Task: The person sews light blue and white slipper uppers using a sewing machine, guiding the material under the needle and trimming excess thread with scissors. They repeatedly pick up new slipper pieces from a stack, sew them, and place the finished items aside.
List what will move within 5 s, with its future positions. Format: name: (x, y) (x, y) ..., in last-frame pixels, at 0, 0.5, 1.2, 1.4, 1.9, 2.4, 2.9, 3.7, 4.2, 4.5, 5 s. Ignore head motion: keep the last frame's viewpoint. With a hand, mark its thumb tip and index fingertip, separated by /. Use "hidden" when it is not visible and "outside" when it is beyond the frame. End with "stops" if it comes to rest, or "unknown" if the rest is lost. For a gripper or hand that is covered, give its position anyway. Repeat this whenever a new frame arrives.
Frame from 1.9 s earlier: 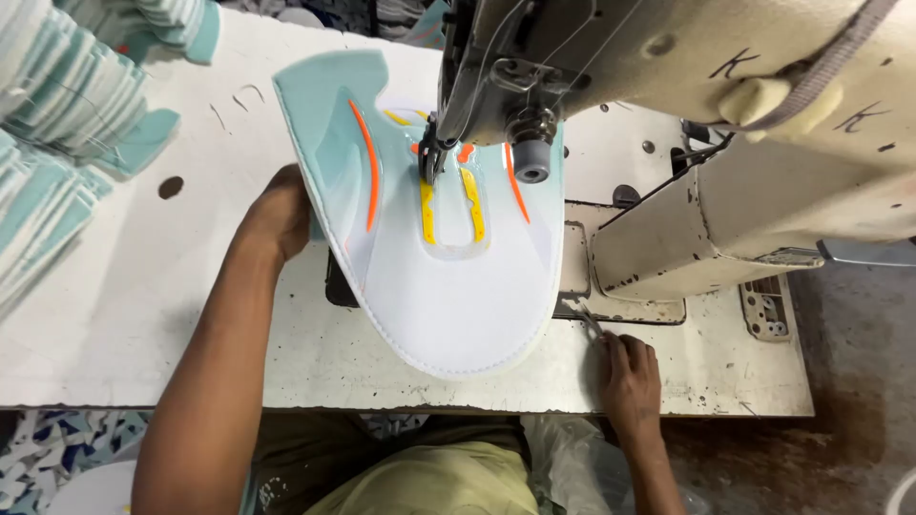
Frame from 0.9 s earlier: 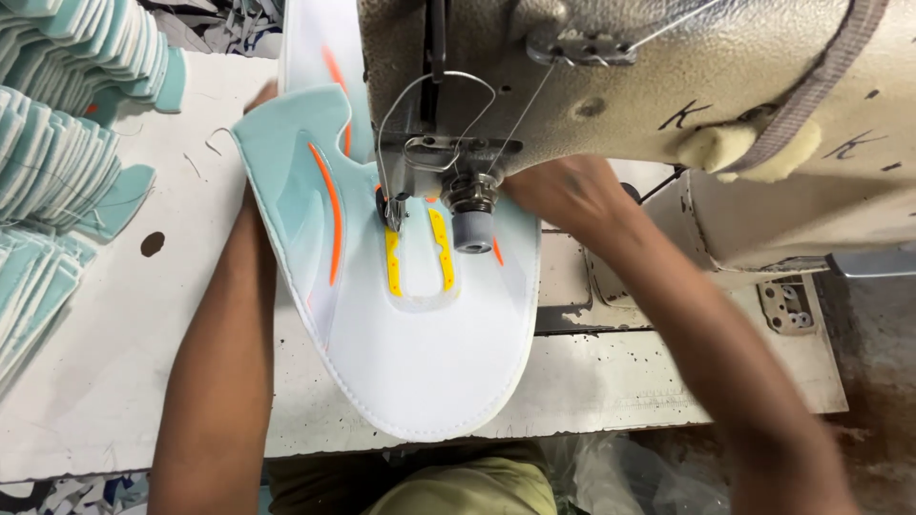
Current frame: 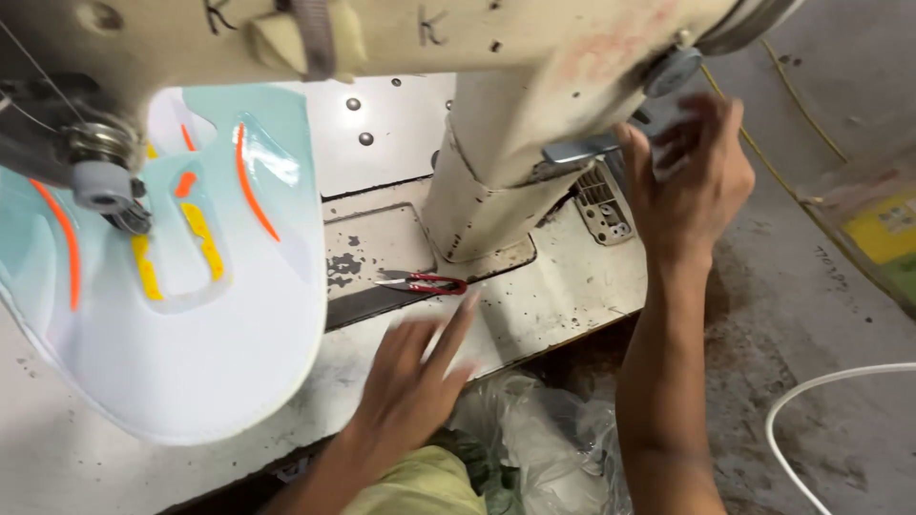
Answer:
light blue and white slipper upper: (179, 279) (179, 279) (179, 279) (179, 279) (172, 281) (161, 266) (161, 247) (170, 243) (159, 236) (198, 226) (186, 261)
left hand: (476, 366)/(467, 295) (519, 225)/(534, 130) (498, 379)/(520, 328) (282, 514)/(164, 489) (145, 334)/(98, 282) (128, 316)/(87, 265) (117, 288)/(78, 239) (21, 225)/outside (130, 295)/(85, 256) (128, 286)/(92, 240) (86, 254)/(2, 166)
right hand: (626, 117)/(679, 116) (594, 77)/(655, 90) (622, 42)/(688, 17) (615, 172)/(635, 195) (275, 257)/(266, 222) (263, 247)/(256, 213) (267, 225)/(273, 194) (219, 336)/(223, 281) (305, 258)/(286, 252) (286, 156)/(273, 136) (313, 225)/(321, 198)

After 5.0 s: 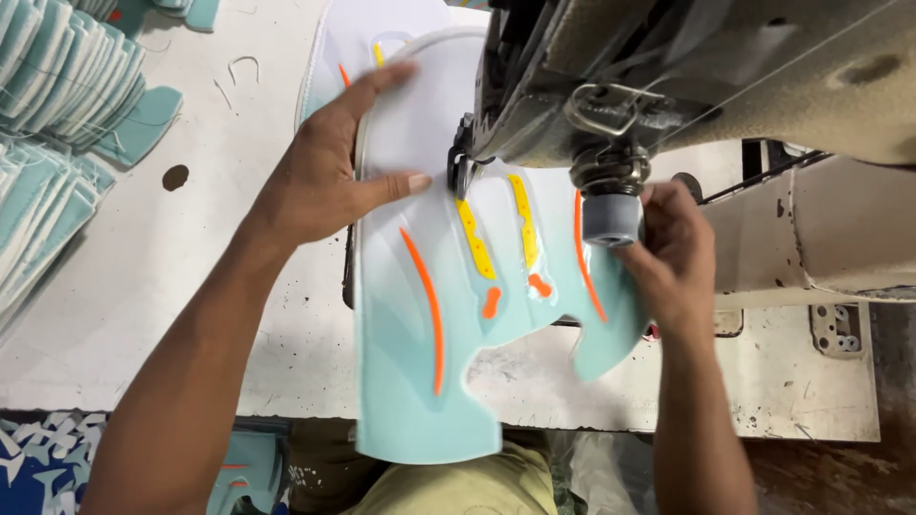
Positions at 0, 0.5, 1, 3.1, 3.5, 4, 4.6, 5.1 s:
light blue and white slipper upper: (490, 222) (463, 213) (463, 154) (568, 217) stops
stack of slipper uppers: hidden hidden hidden outside (6, 344) (453, 377) (472, 297) (470, 329)
left hand: (428, 185)/(415, 71) (366, 226)/(347, 143) (385, 161)/(363, 84) outside outside (340, 509)/(334, 417) (412, 403)/(377, 350) (425, 373)/(331, 332)
right hand: (605, 230)/(624, 204) (570, 267)/(609, 219) (583, 202)/(614, 166) outside (214, 297)/(208, 242) (572, 437)/(552, 363) (562, 280)/(557, 246) (538, 367)/(603, 307)

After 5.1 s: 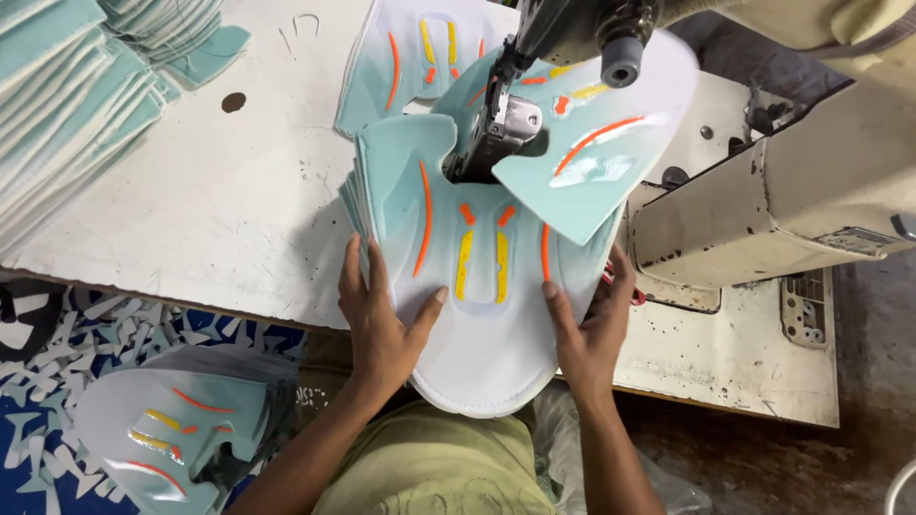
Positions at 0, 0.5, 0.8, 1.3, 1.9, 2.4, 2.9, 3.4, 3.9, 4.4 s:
red-handled thread snips: (630, 292) (630, 292) (630, 292) (630, 292) (630, 292) (630, 292) (630, 292) (625, 258) hidden hidden
light blue and white slipper upper: (590, 107) (590, 107) (590, 107) (590, 107) (590, 107) (590, 107) (590, 107) outside outside outside
stack of slipper uppers: (479, 279) (476, 379) stops
light blue and white slipper upper: hidden (425, 381) (450, 280) (497, 217) (506, 177) (529, 135) (549, 109) stops
left hand: (441, 296)/(369, 239) (357, 357)/(321, 270) (378, 245)/(369, 189) (447, 192)/(443, 150) (453, 156)/(450, 112) (474, 128)/(471, 79) (397, 102)/(387, 69) (418, 14)/(423, 6) outside (415, 19)/outside
right hand: (544, 285)/(602, 239) (490, 418)/(492, 380) (520, 287)/(527, 267) (569, 225)/(571, 198) (580, 182)/(583, 157) (892, 243)/(914, 216) outside (643, 265)/(645, 248) (629, 85)/(631, 96) (626, 89)/(643, 69)

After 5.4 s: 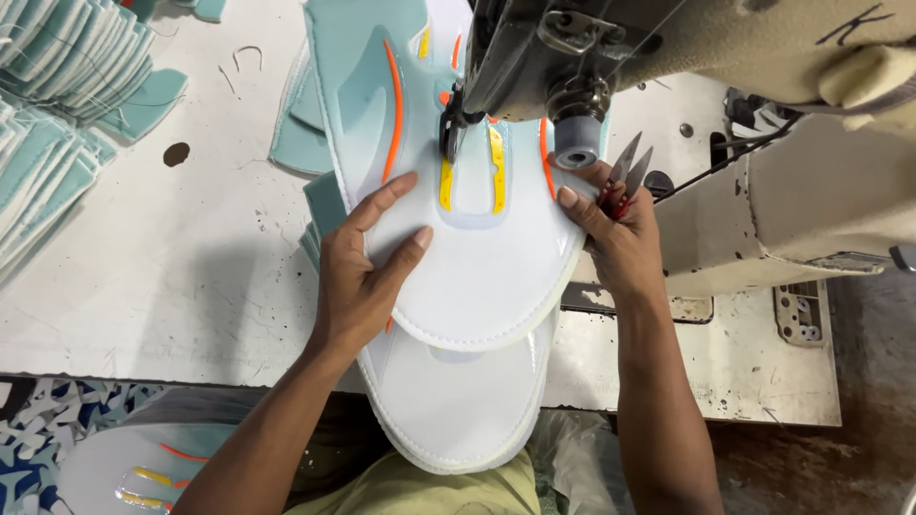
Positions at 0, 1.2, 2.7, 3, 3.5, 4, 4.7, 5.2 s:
red-handled thread snips: (621, 186) (573, 230) (628, 157) (633, 180) (614, 211) (622, 156) (561, 343) (590, 497)
light blue and white slipper upper: (469, 193) (471, 168) (479, 191) (479, 192) (466, 180) (461, 147) (441, 95) (441, 95)
left hand: (429, 235)/(411, 178) (410, 156)/(426, 113) (400, 170)/(430, 100) (403, 153)/(372, 51) (359, 208)/(350, 130) (365, 163)/(349, 83) (402, 349)/(320, 285) (374, 446)/(383, 386)
right hand: (561, 192)/(558, 165) (530, 251)/(525, 216) (589, 187)/(591, 188) (581, 200)/(583, 193) (570, 221)/(574, 192) (575, 173)/(578, 161) (526, 321)/(558, 283) (543, 413)/(543, 381)

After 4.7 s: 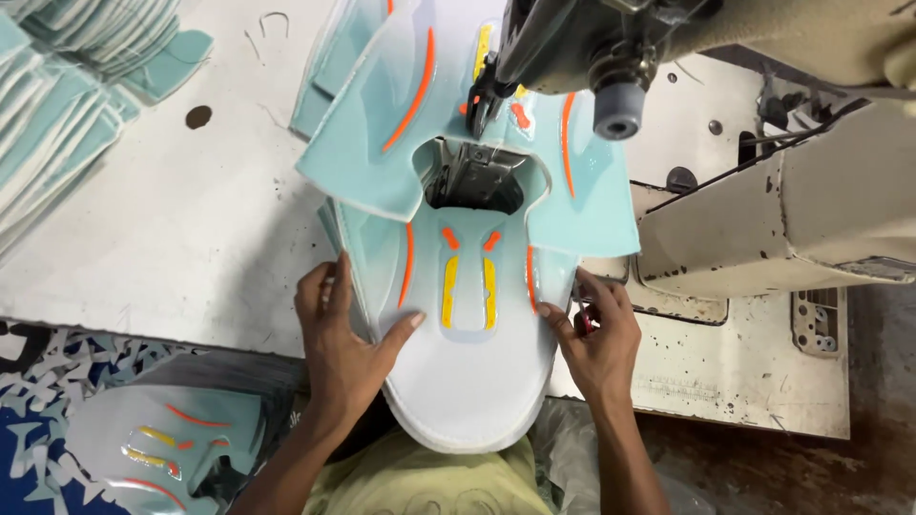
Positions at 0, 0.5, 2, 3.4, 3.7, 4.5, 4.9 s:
red-handled thread snips: (585, 316) (598, 411) (649, 195) hidden (679, 197) (650, 136) (653, 135)
light blue and white slipper upper: (479, 79) (479, 79) (479, 79) outside (371, 14) stops
light blue and white slipper upper: hidden (462, 391) (488, 218) (491, 185) (491, 185) (505, 143) (508, 126)
left hand: (416, 325)/(341, 253) (386, 412)/(399, 353) (428, 163)/(414, 125) outside (354, 148)/(327, 97) (462, 172)/(451, 118) (466, 146)/(460, 94)
right hand: (543, 307)/(577, 272) (553, 399)/(556, 367) (587, 189)/(595, 167) (570, 84)/(572, 64) (625, 190)/(646, 151) (596, 143)/(599, 117) (607, 136)/(605, 110)

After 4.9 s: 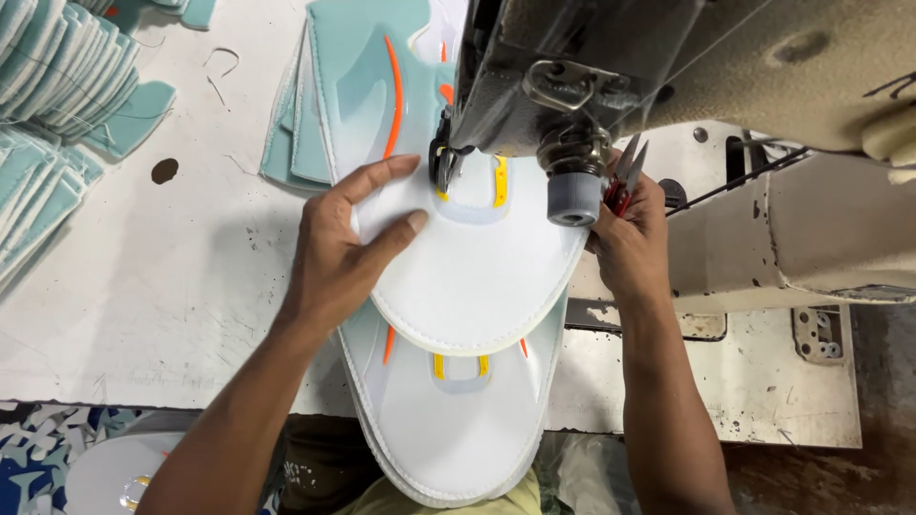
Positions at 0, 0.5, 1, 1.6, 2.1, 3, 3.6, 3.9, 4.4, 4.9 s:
red-handled thread snips: (623, 183) (594, 271) hidden hidden (635, 259) (631, 204) (571, 368) (569, 347) (625, 373) (637, 328)
light blue and white slipper upper: (471, 189) (470, 196) (480, 207) (479, 191) (470, 222) (464, 166) (458, 124) stops
light blue and white slipper upper: hidden hidden hidden hidden hidden hidden hidden hidden (502, 444) (451, 337)
left hand: (426, 220)/(416, 162) (405, 182)/(421, 128) (446, 288)/(397, 223) (412, 228)/(405, 159) (364, 249)/(317, 161) (363, 182)/(346, 107) (391, 357)/(330, 297) (394, 342)/(325, 292) (423, 485)/(427, 413) (363, 322)/(356, 290)
right hand: (576, 186)/(572, 158) (540, 266)/(537, 247) (466, 354)/(454, 316) (596, 106)/(601, 96) (581, 254)/(582, 238) (582, 202)/(587, 184) (534, 358)/(564, 313) (528, 351)/(569, 310) (576, 381)/(590, 331) (571, 311)/(614, 319)

